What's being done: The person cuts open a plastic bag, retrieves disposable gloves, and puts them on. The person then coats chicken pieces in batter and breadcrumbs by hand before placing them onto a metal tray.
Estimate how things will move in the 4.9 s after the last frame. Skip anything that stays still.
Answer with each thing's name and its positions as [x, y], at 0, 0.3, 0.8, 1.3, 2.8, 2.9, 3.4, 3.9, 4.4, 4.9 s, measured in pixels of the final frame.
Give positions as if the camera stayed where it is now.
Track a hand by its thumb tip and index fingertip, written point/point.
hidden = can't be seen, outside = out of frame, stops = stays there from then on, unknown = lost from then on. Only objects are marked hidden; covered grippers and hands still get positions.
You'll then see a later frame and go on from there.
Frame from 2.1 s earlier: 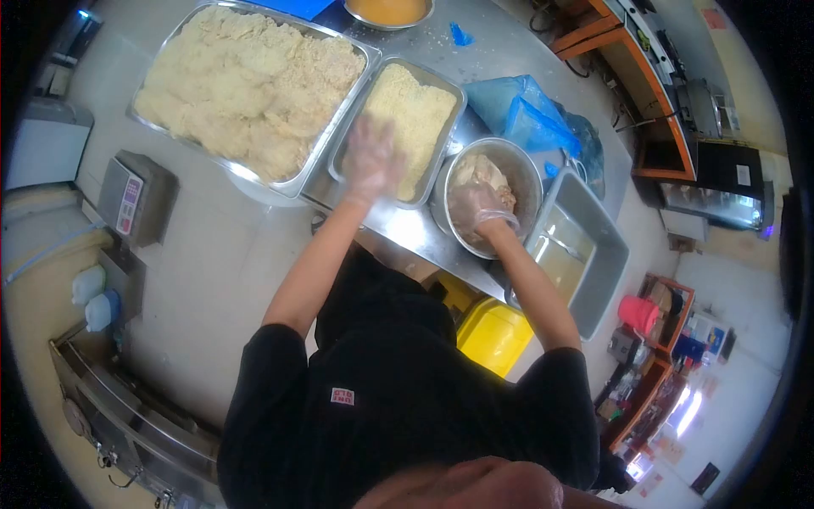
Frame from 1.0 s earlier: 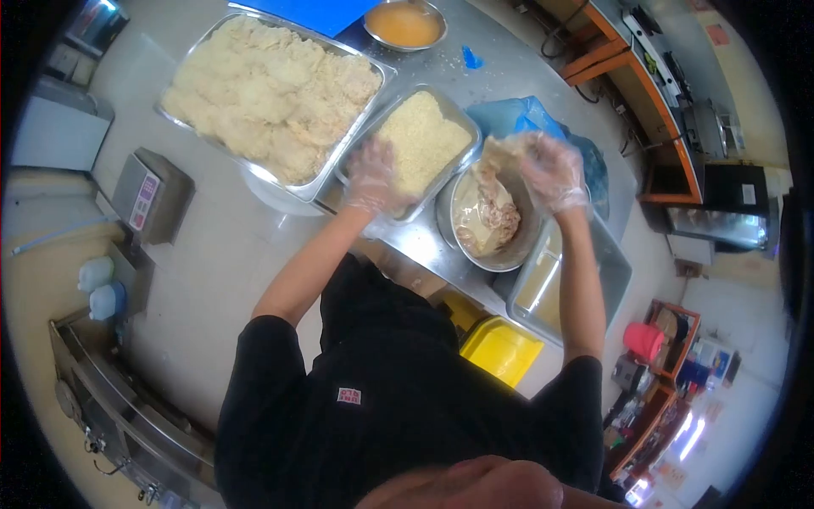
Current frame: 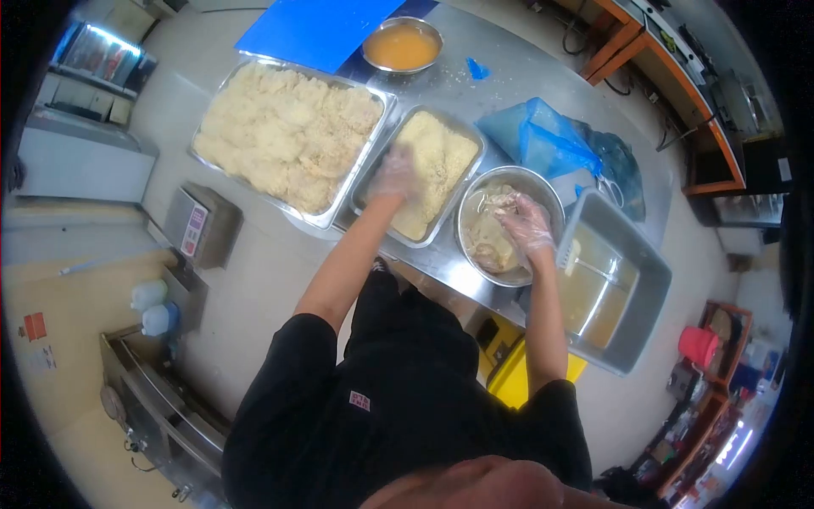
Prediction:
chicken piece: [430, 160] [429, 154] [422, 162] [430, 165] [433, 160] [421, 164] [427, 168] [412, 172] [368, 113] [305, 100]
left hand: [417, 171]/[407, 147] [431, 169]/[416, 149] [412, 170]/[411, 147] [455, 183]/[444, 147] [453, 165]/[464, 144] [442, 157]/[448, 138] [453, 182]/[453, 154] [429, 173]/[418, 158] [366, 96]/[355, 80] [326, 85]/[315, 74]

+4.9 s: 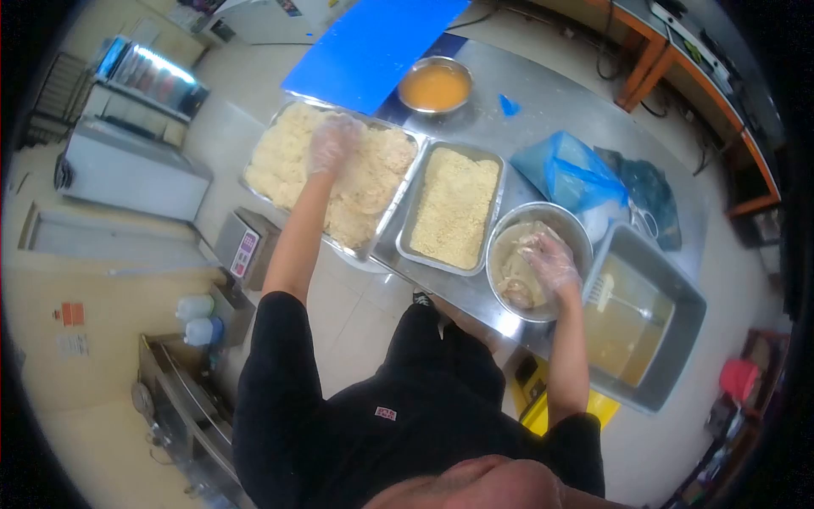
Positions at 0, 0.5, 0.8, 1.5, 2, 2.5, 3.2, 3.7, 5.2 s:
chicken piece: hidden hidden [525, 286] [537, 256] [536, 254] [531, 269] [526, 245] [532, 249] [451, 185]
small metal pan of breadcrumbs: [452, 207] [452, 207] [452, 207] [452, 207] [452, 207] [452, 207] [455, 206] [479, 207] [447, 209]
left hand: [362, 128]/[352, 118] [439, 195]/[436, 165] [448, 236]/[442, 216] [448, 234]/[445, 218] [446, 236]/[445, 221] [444, 234]/[441, 221] [466, 200]/[452, 174] [484, 178]/[485, 157] [454, 234]/[426, 193]
right hand: [523, 253]/[528, 239] [535, 260]/[540, 251] [515, 288]/[519, 282] [516, 260]/[530, 245] [527, 249]/[536, 233] [513, 274]/[515, 266] [522, 252]/[532, 248] [530, 260]/[539, 258] [472, 203]/[482, 198]

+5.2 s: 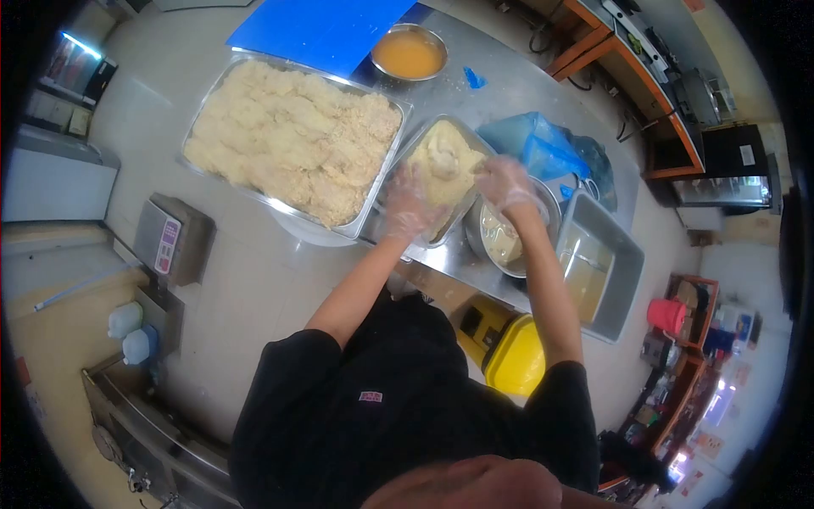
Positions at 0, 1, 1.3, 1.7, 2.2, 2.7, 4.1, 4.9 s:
chicken piece: [443, 155] [458, 163] [459, 164] [454, 164] [448, 167] [435, 168] [458, 169] [447, 170]
left hand: [446, 203]/[413, 162] [467, 170]/[454, 139] [468, 187]/[473, 168] [449, 223]/[432, 185] [448, 168]/[430, 138] [428, 173]/[416, 152] [475, 168]/[477, 141] [464, 180]/[462, 156]
right hand: [480, 175]/[483, 170] [505, 220]/[507, 209] [510, 220]/[510, 210] [504, 221]/[503, 210] [503, 220]/[501, 211] [508, 221]/[509, 211] [511, 225]/[508, 214] [503, 224]/[502, 214]

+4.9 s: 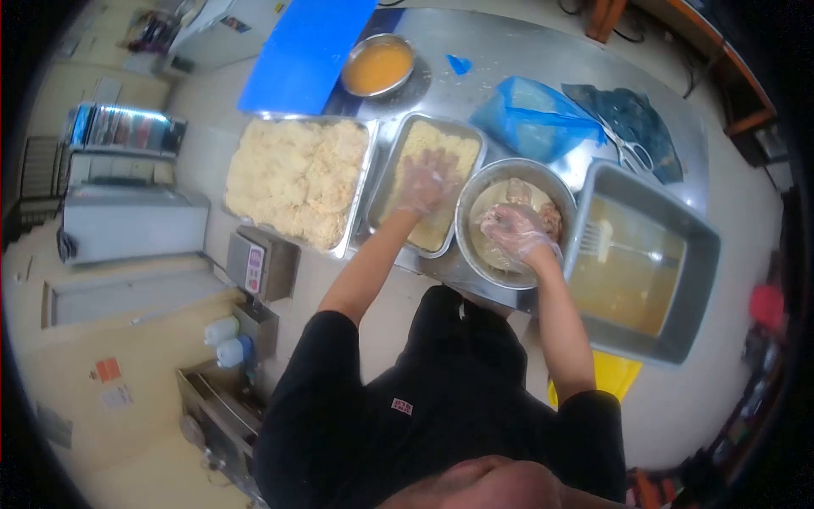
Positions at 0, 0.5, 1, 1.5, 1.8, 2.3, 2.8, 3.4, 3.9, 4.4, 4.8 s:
chicken piece: [430, 176] [412, 191] [291, 168] hidden hidden hidden hidden hidden hidden hidden hidden
chicken piece: [529, 199] [529, 199] [529, 199] [529, 199] [530, 201] [519, 210] [515, 220] [530, 208] [511, 196] [510, 191] [523, 238]
left hand: [455, 181]/[450, 155] [426, 190]/[417, 179] [288, 167]/[282, 154] [264, 206]/[253, 200] [376, 218]/[374, 204] [407, 217]/[410, 213] [418, 235]/[418, 233] [441, 205]/[439, 173] [413, 217]/[405, 188] stops
right hand: [487, 227]/[495, 214] [492, 227]/[499, 211] [502, 224]/[504, 210] [532, 206]/[540, 190] [514, 204]/[527, 193] [503, 205]/[519, 189] [488, 224]/[498, 210] [510, 210]/[526, 200] [494, 198]/[512, 181] [495, 189]/[503, 176] [496, 254]/[502, 247]

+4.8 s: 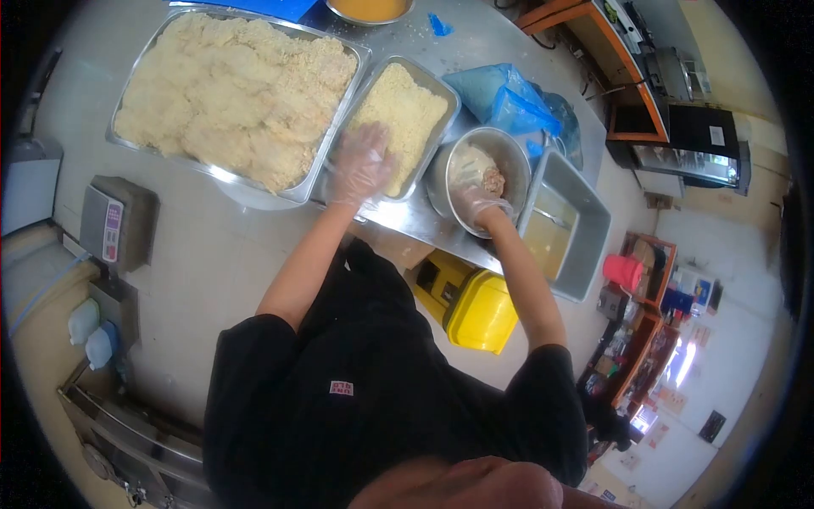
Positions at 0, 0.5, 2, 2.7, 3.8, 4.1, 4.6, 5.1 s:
chicken piece: [471, 193] [496, 188] [412, 131] [412, 131] [412, 131] [412, 131] [412, 131] [413, 117]
left hand: [394, 156]/[384, 127] [395, 157]/[385, 128] [379, 141]/[366, 123] [383, 129]/[379, 109] [410, 176]/[378, 148] [380, 171]/[360, 153] [405, 148]/[384, 113] [432, 131]/[418, 91]
right hand: [460, 206]/[459, 200] [514, 201]/[514, 184] [485, 176]/[485, 160] [484, 181]/[482, 164] [478, 176]/[477, 158] [488, 174]/[485, 157] stops

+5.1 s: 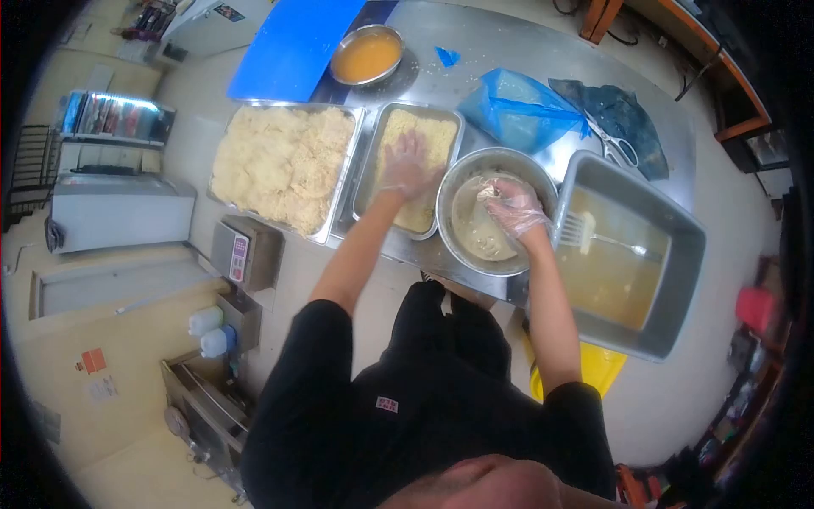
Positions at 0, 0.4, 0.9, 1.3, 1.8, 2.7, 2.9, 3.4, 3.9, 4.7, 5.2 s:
chicken piece: [412, 158] [410, 164] [405, 158] [417, 154] [410, 160] [407, 165] [404, 160] [391, 170] [291, 133] hidden hidden
left hand: [442, 167]/[419, 131] [415, 186]/[423, 157] [411, 153]/[412, 132] [437, 160]/[442, 137] [428, 158]/[420, 130] [433, 156]/[414, 132] [427, 147]/[406, 131] [408, 165]/[405, 149] [276, 126]/[273, 109] [397, 201]/[401, 194] [393, 192]/[396, 190]
right hand: [483, 202]/[488, 185] [483, 203]/[486, 188] [484, 202]/[487, 187] [484, 202]/[489, 186] [481, 202]/[482, 190] [485, 203]/[490, 186] [483, 204]/[484, 188] [486, 204]/[490, 188] [487, 203]/[486, 186] [515, 195]/[514, 178] [517, 212]/[525, 208]

